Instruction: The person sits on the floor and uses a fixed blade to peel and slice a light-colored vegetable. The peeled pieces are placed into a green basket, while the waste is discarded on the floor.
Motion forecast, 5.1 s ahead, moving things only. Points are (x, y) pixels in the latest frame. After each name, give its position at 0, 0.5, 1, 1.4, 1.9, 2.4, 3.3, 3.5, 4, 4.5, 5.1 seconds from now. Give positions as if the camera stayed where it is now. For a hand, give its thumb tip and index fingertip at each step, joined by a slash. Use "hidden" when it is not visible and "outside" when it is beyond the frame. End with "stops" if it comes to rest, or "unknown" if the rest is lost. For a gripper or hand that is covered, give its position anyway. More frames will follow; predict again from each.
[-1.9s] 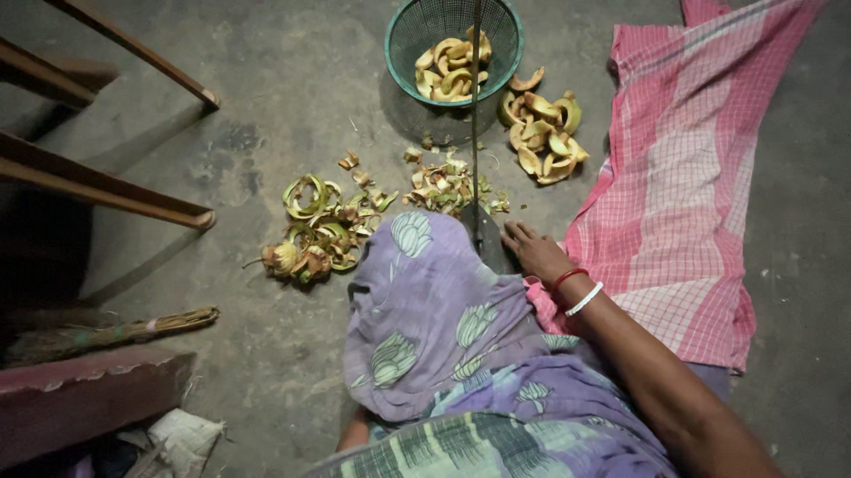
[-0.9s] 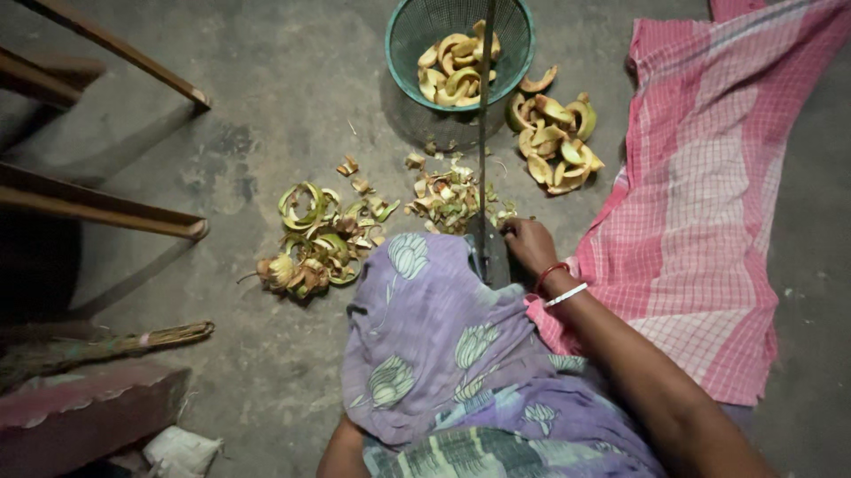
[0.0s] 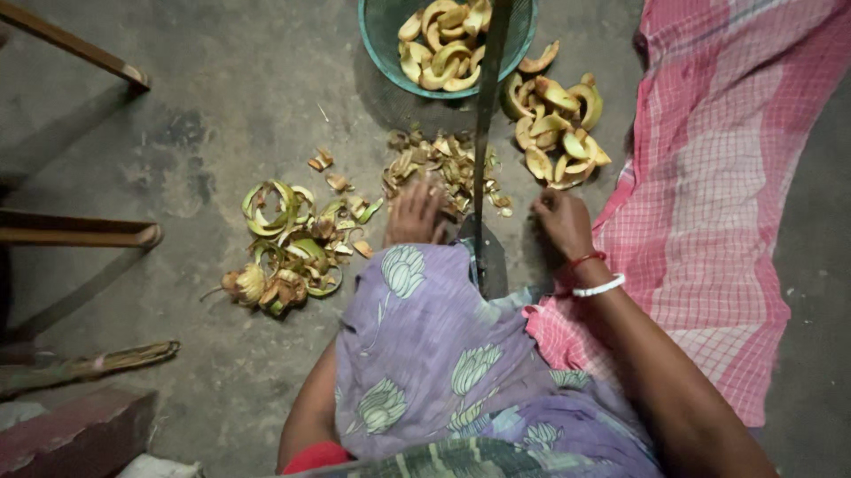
pile of small vegetable peel scraps: (441, 170) (421, 160) (422, 155) (420, 158) (376, 147) (366, 157) (357, 162) (357, 162) (357, 162) (363, 163) (369, 168)
left hand: (447, 226)/(438, 184) (437, 233)/(434, 195) (445, 244)/(450, 211) (446, 238)/(462, 201) (415, 201)/(394, 167) (384, 218)/(380, 214) (454, 238)/(465, 208) (457, 222)/(463, 191) (449, 222)/(439, 189) (462, 196)/(450, 145) (350, 194)/(347, 190)
right hand: (536, 203)/(539, 201) (470, 183)/(459, 161) (493, 166)/(487, 151) (460, 145)/(459, 128) (465, 138)/(476, 109) (493, 158)/(494, 150) (464, 144)/(453, 129) (471, 168)/(479, 145) (429, 158)/(408, 130) (494, 174)/(485, 158) (497, 150)/(491, 127)

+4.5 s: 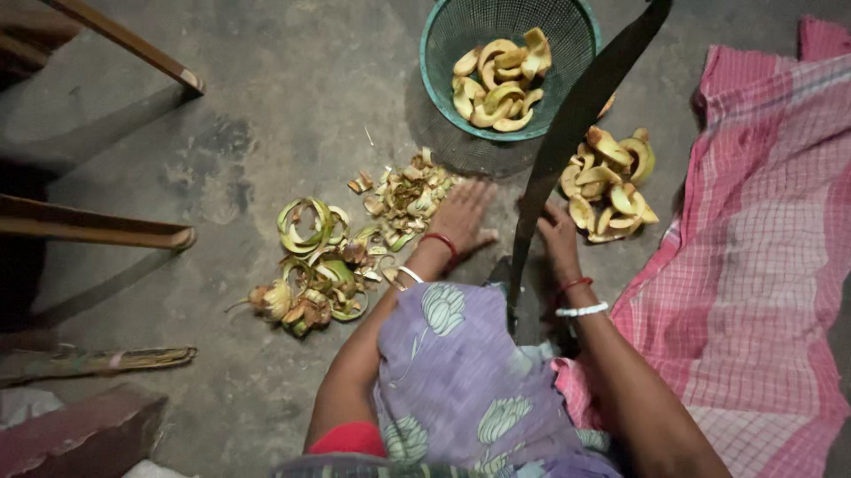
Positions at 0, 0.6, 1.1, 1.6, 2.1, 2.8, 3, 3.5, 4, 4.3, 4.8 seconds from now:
pile of small vegetable peel scraps: (411, 194) (415, 198) (430, 180) stops
left hand: (499, 235)/(493, 184) (393, 222)/(391, 218) (338, 375)/(302, 350) (351, 391)/(305, 376) (354, 389)/(306, 378) (354, 384)/(308, 372) (352, 386)/(306, 375) (354, 377)/(307, 366) (352, 370)/(307, 360) (339, 318)/(291, 318) (343, 324)/(294, 319)
right hand: (535, 217)/(527, 201) (541, 195)/(536, 173) (642, 282)/(629, 261) (634, 322)/(620, 299) (679, 326)/(664, 298) (796, 270)/(771, 238) (713, 259)/(705, 237) (585, 372)/(597, 371) (642, 299)/(642, 293) (692, 291)/(682, 280) (642, 204)/(633, 183)

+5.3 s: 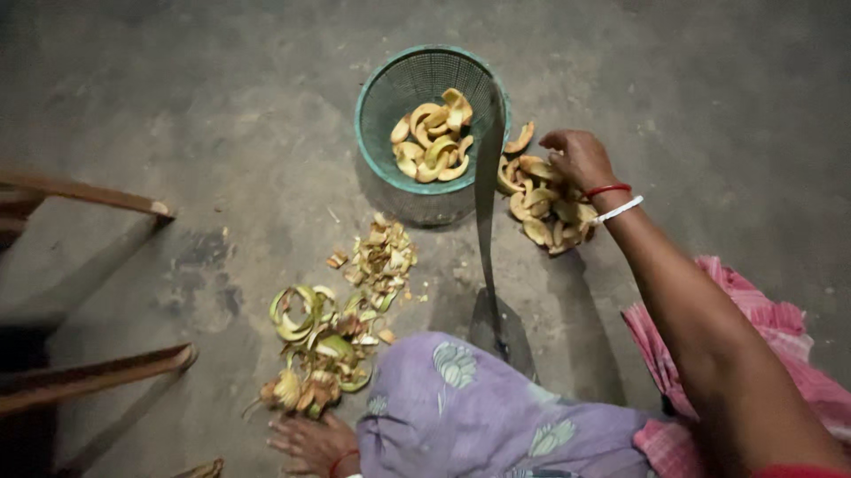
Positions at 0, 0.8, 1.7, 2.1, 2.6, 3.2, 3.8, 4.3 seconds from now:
curved pale yellow vegetable slice: hidden (549, 198) (519, 218) (512, 229) (497, 244) (486, 244) (478, 239) (475, 241)
left hand: (326, 416)/(279, 421) (329, 411)/(280, 411) (333, 404)/(291, 409) (318, 410)/(284, 406) (508, 263)/(492, 231) (500, 260)/(486, 218) (488, 252)/(483, 224) (483, 255)/(486, 228)
right hand: (548, 156)/(542, 141) (550, 185)/(552, 163) (527, 211)/(517, 195) (515, 211)/(502, 196) (503, 213)/(494, 203) (502, 200)/(495, 209) stops

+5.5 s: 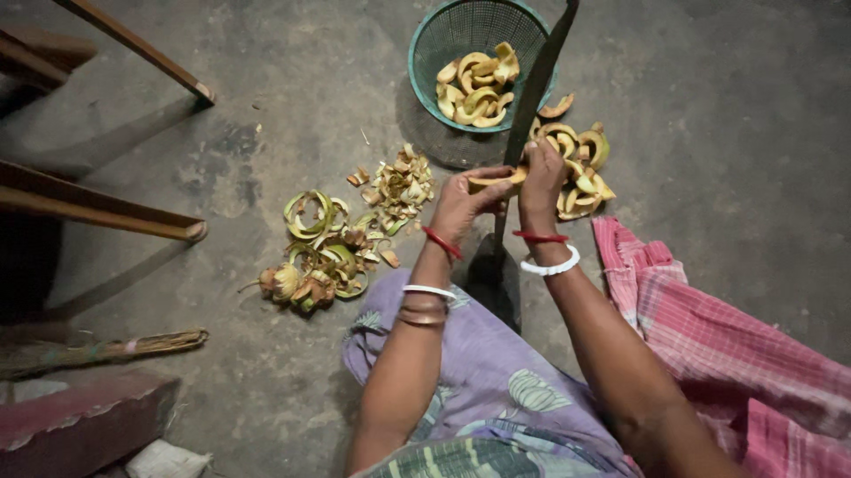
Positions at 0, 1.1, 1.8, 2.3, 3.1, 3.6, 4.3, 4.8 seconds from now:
left hand: (505, 185)/(510, 173) (517, 181)/(512, 162) (470, 143)/(507, 156) (511, 163)/(510, 132) (493, 161)/(507, 140) (493, 166)/(504, 136) (501, 171)/(500, 137) (511, 162)/(505, 133)
right hand: (534, 144)/(528, 161) (538, 130)/(533, 151) (542, 132)/(537, 150) (558, 137)/(554, 140) (448, 203)/(445, 163) (472, 198)/(453, 178) (478, 203)/(460, 187) (549, 143)/(542, 135)

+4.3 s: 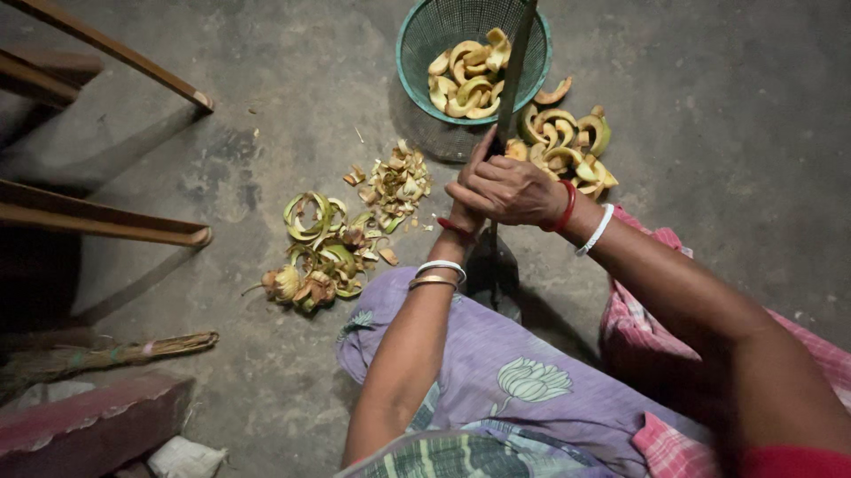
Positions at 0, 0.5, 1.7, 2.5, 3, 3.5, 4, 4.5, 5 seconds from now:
curved pale yellow vegetable slice: (501, 159) (503, 168) (505, 163) (498, 163) (500, 164) (492, 176) (502, 162) (506, 162) (489, 166)
left hand: (498, 163)/(495, 128) (508, 153)/(501, 123) (510, 176)/(513, 146) (460, 138)/(498, 139) (508, 153)/(509, 139) (487, 141)/(512, 125) (492, 156)/(499, 123) (500, 152)/(505, 118) (501, 152)/(497, 114)
right hand: (470, 199)/(450, 183) (541, 132)/(534, 124) (532, 131)/(531, 127) (531, 132)/(525, 129) (533, 134)/(530, 138) (491, 190)/(478, 177) (450, 187)/(436, 164) (470, 198)/(447, 185) (492, 184)/(486, 159)

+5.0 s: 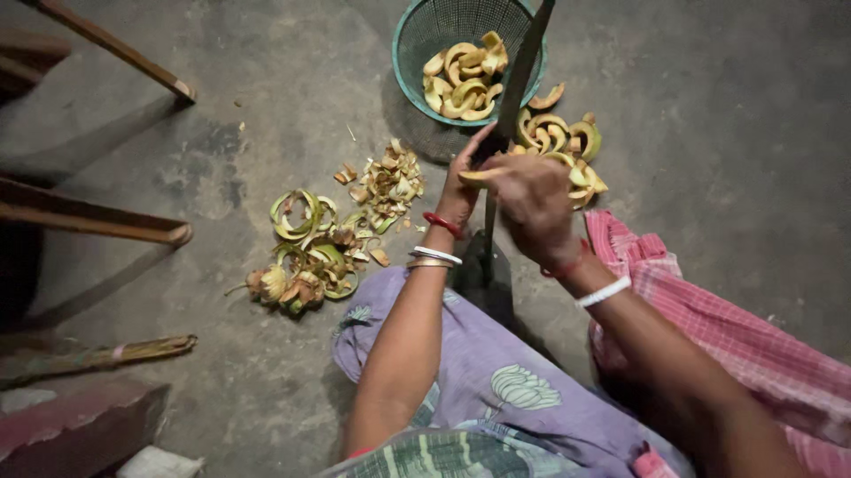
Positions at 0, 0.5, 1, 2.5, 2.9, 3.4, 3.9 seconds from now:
curved pale yellow vegetable slice: (491, 173) (516, 199) (543, 206) (524, 173) (520, 166) (510, 161) (506, 165)
left hand: (500, 158)/(497, 121) (521, 182)/(514, 168) (540, 197)/(536, 188) (516, 198)/(517, 155) (511, 186)/(514, 146) (503, 177)/(513, 141) (505, 179)/(513, 146)
right hand: (496, 190)/(492, 166) (541, 165)/(530, 151) (570, 169)/(553, 163) (543, 141)/(530, 138) (544, 137)/(533, 137) (539, 126)/(533, 130) (538, 129)/(531, 132)

